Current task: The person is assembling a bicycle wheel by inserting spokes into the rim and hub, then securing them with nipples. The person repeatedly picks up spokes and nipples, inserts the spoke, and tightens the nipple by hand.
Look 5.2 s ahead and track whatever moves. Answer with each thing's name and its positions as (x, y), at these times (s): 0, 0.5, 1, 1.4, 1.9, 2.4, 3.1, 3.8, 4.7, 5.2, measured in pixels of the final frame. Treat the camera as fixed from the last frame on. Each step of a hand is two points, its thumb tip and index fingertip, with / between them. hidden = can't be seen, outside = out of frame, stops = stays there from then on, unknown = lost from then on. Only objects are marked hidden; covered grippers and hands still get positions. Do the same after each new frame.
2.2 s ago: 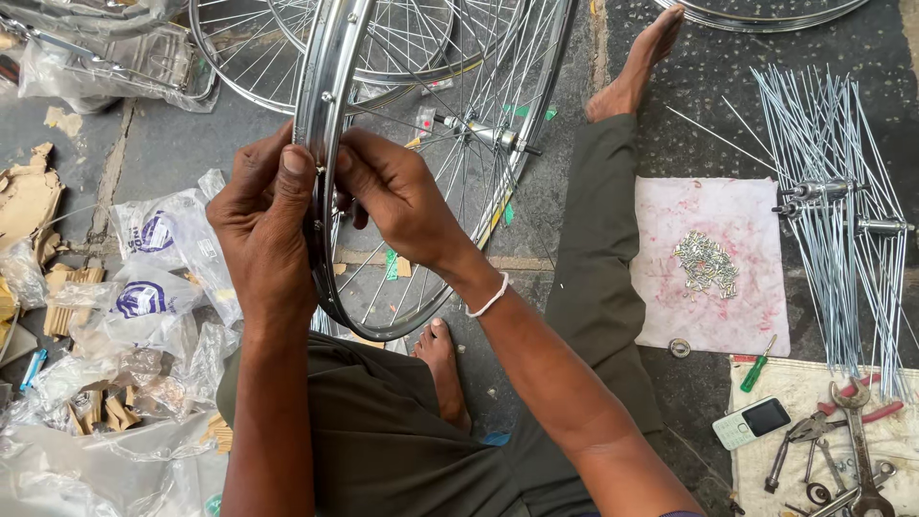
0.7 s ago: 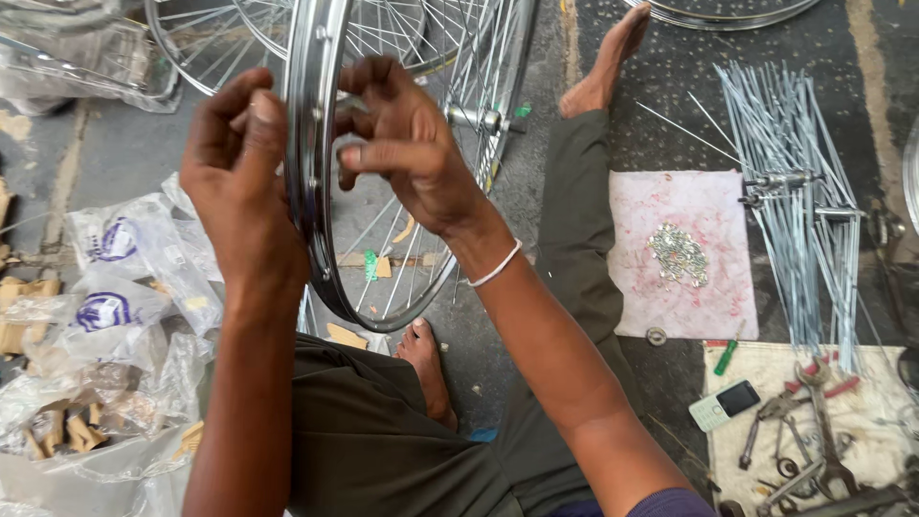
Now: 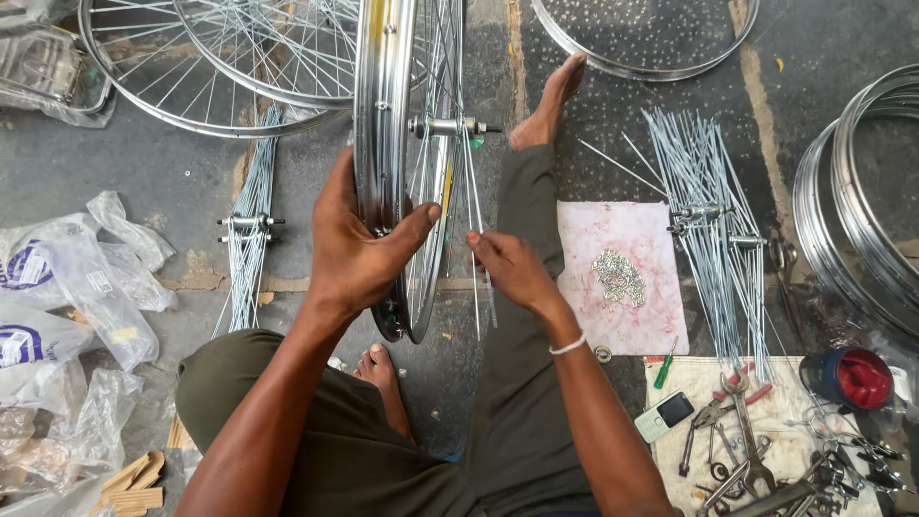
partly laced chrome bicycle wheel: (408, 136) (385, 135) (370, 133) (373, 128) (376, 127) (371, 122) (398, 128) (355, 135) (374, 137) (369, 130)
left hand: (437, 202)/(402, 150) (423, 226)/(376, 178) (416, 224)/(375, 175) (418, 218)/(374, 168) (416, 213)/(371, 162) (411, 208)/(369, 164) (411, 201)/(377, 140) (388, 211)/(347, 162) (445, 225)/(422, 140) (453, 219)/(439, 168)
right hand: (474, 230)/(467, 250) (424, 189)/(434, 160) (443, 161)/(449, 175) (443, 169)/(445, 178) (431, 159)/(439, 173) (436, 170)/(440, 182) (478, 212)/(490, 180) (600, 287)/(607, 287) (408, 187)/(369, 139) (405, 168)/(371, 140)

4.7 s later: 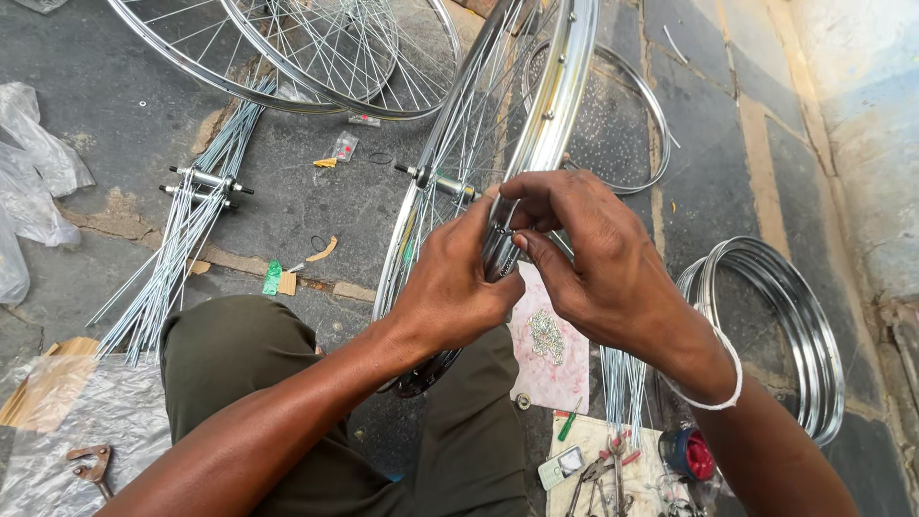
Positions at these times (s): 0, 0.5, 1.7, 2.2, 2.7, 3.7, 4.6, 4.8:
partly laced chrome bicycle wheel: (488, 180) (478, 170) (489, 176) (477, 164) (469, 167) (473, 169) (438, 165) (430, 195)
small silver spoke nipple: (508, 230) hidden (379, 181) (389, 192) (366, 193) (377, 195) hidden hidden
left hand: (512, 271)/(512, 193) (517, 267)/(511, 220) (425, 179)/(420, 150) (400, 169)/(391, 138) (399, 173)/(389, 143) (400, 184)/(388, 145) (435, 224)/(410, 180) (421, 230)/(394, 192)
right hand: (517, 232)/(507, 184) (517, 216)/(497, 183) (413, 234)/(397, 176) (414, 206)/(390, 181) (394, 185)/(359, 184) (409, 210)/(394, 194) (437, 221)/(465, 182) (505, 286)/(517, 275)

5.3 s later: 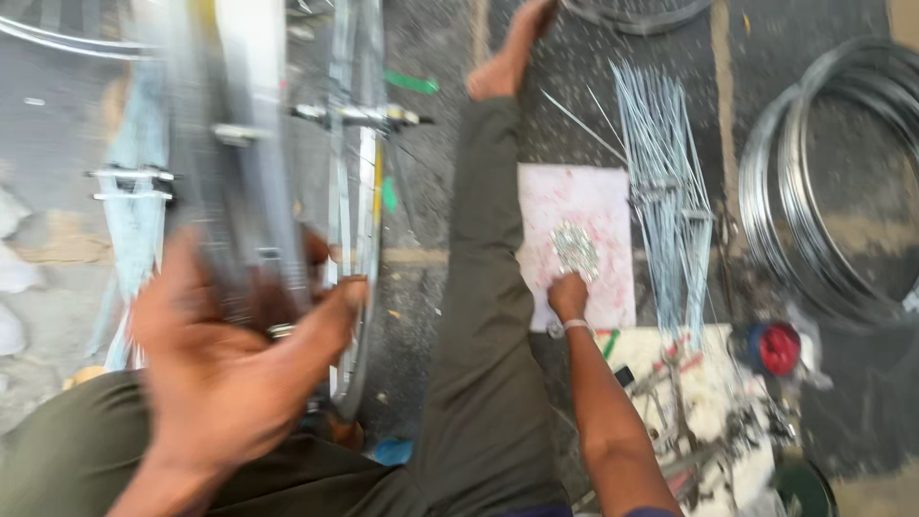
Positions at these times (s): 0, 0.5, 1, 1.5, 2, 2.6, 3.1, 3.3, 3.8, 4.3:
partly laced chrome bicycle wheel: (287, 165) (299, 164) (252, 199) (246, 190) (242, 209) (252, 201) (241, 197) (240, 214) (259, 291) (199, 260)
round metal spoke key: (554, 329) (554, 329) (554, 329) (554, 329) (554, 329) (554, 329) (554, 329) (554, 329) (554, 329) (515, 322)
small silver spoke nipple: hidden (498, 234) (326, 296) (316, 304) (305, 312) (339, 286) (325, 294) hidden hidden hidden
left hand: (346, 290)/(295, 243) (401, 297)/(358, 235) (411, 316)/(348, 155) (440, 301)/(407, 226) (426, 297)/(398, 227) (440, 319)/(403, 250) (432, 298)/(404, 222) (425, 295)/(377, 231) (170, 277)/(157, 229) outside
right hand: (550, 273)/(561, 274) (529, 234)/(510, 223) (362, 300)/(303, 263) (365, 290)/(285, 277) (342, 307)/(253, 283) (370, 290)/(328, 243) (355, 285)/(289, 262) (333, 296)/(293, 275) (559, 269)/(567, 260) (509, 315)/(516, 312)

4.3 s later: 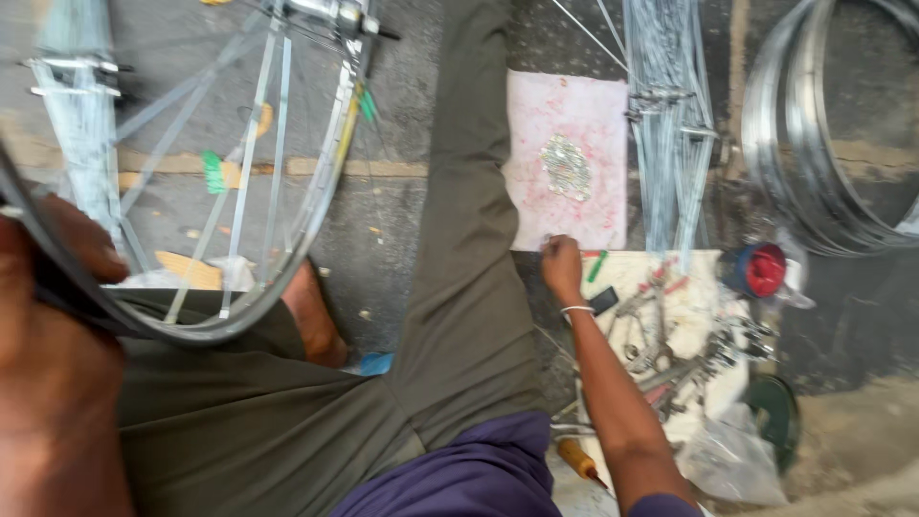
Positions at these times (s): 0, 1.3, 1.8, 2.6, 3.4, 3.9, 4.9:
partly laced chrome bicycle wheel: (194, 115) (244, 2) (261, 5) (277, 12) (248, 1) outside outside
round metal spoke key: (550, 244) (105, 181) (130, 179) (141, 179) (116, 183) (131, 174) (146, 175)
left hand: outside (20, 206)/(46, 165) (42, 208)/(52, 153) (52, 203)/(51, 137) (23, 198)/(25, 127) (42, 199)/(40, 134) (48, 189)/(47, 140)
right hand: (545, 237)/(553, 235) (176, 213)/(150, 185) (149, 207)/(133, 117) (138, 196)/(116, 108) (147, 236)/(104, 149) (158, 213)/(104, 117) (167, 238)/(129, 142)

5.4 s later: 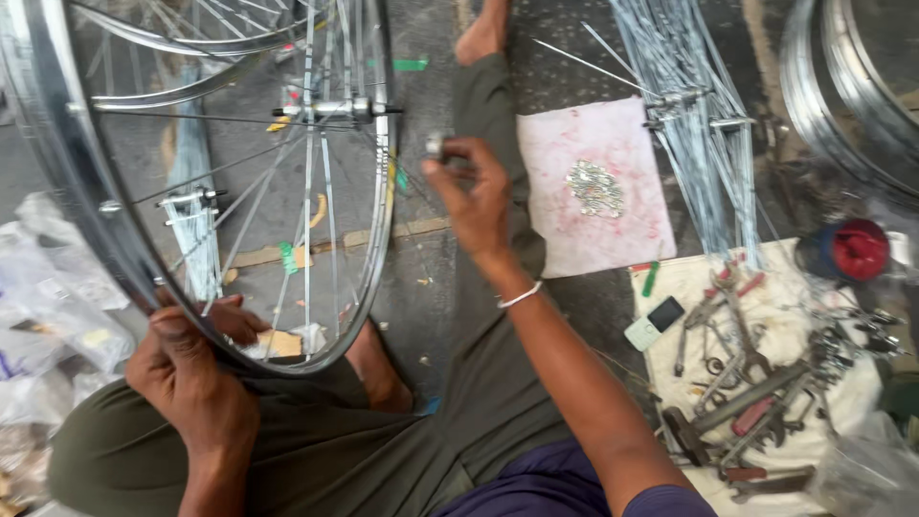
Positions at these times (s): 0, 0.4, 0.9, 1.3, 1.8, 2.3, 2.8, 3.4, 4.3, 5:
partly laced chrome bicycle wheel: (223, 144) (216, 115) (217, 77) (247, 110) (259, 124) (292, 126) (271, 98) (239, 129) (235, 117) (298, 117)
round metal spoke key: (435, 146) hidden hidden hidden hidden (583, 278) stops
small silver spoke nipple: hidden hidden hidden hidden hidden hidden hidden (262, 181) hidden (199, 213)
left hand: (163, 322)/(223, 330) (227, 175)/(168, 138) (295, 221)/(211, 157) (299, 225)/(225, 168) (295, 244)/(244, 203) (313, 233)/(268, 199) (360, 212)/(339, 186) (370, 198)/(324, 125) (257, 145)/(282, 111) (150, 198)/(164, 151)
right hand: (430, 174)/(440, 160) (575, 228)/(590, 221) (318, 175)/(308, 147) (366, 118)/(376, 131) (332, 202)/(333, 137) (615, 217)/(613, 205) (591, 195)/(593, 195) (274, 168)/(220, 137) (314, 68)/(322, 43) (223, 199)/(195, 199)

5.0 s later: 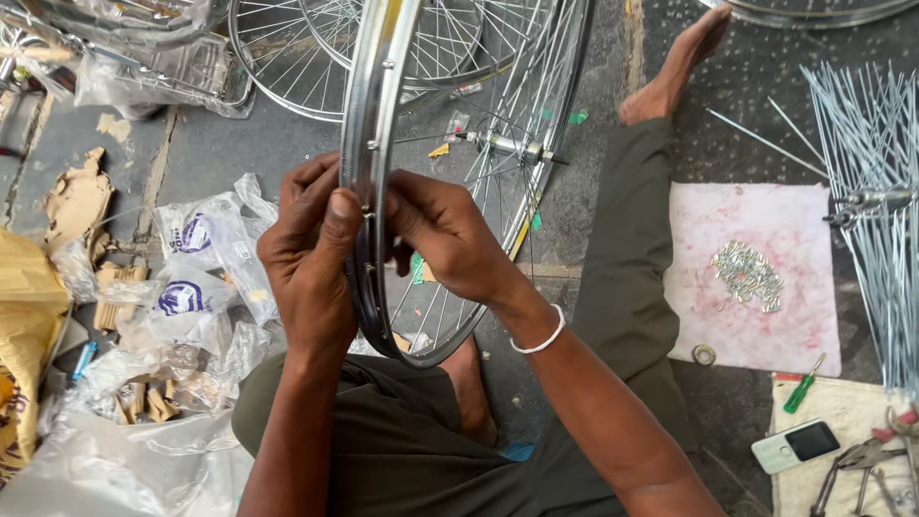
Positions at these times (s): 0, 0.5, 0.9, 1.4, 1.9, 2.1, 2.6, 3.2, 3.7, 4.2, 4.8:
partly laced chrome bicycle wheel: (462, 151) (460, 141) (451, 141) (454, 138) (457, 138) (459, 139) (455, 137) (460, 136) (400, 161) (409, 186) (423, 145)
small silver spoke nipple: (368, 217) (349, 209) (339, 209) (344, 207) (352, 211) (353, 209) (355, 210) (361, 205) hidden hidden hidden
left hand: (342, 202)/(357, 165) (331, 191)/(337, 159) (318, 199)/(331, 171) (329, 193)/(335, 162) (334, 195)/(339, 166) (340, 200)/(339, 163) (344, 200)/(339, 162) (352, 198)/(349, 155) (400, 248)/(342, 193) (432, 232)/(403, 208) (494, 213)/(478, 186)
right hand: (388, 209)/(366, 205) (369, 202)/(346, 193) (359, 214)/(342, 214) (364, 196)/(339, 202) (381, 238)/(357, 198) (376, 206)/(344, 196) (378, 215)/(357, 187) (386, 219)/(375, 189) (641, 129)/(646, 117) (746, 293)/(760, 299) (553, 176)/(541, 169)

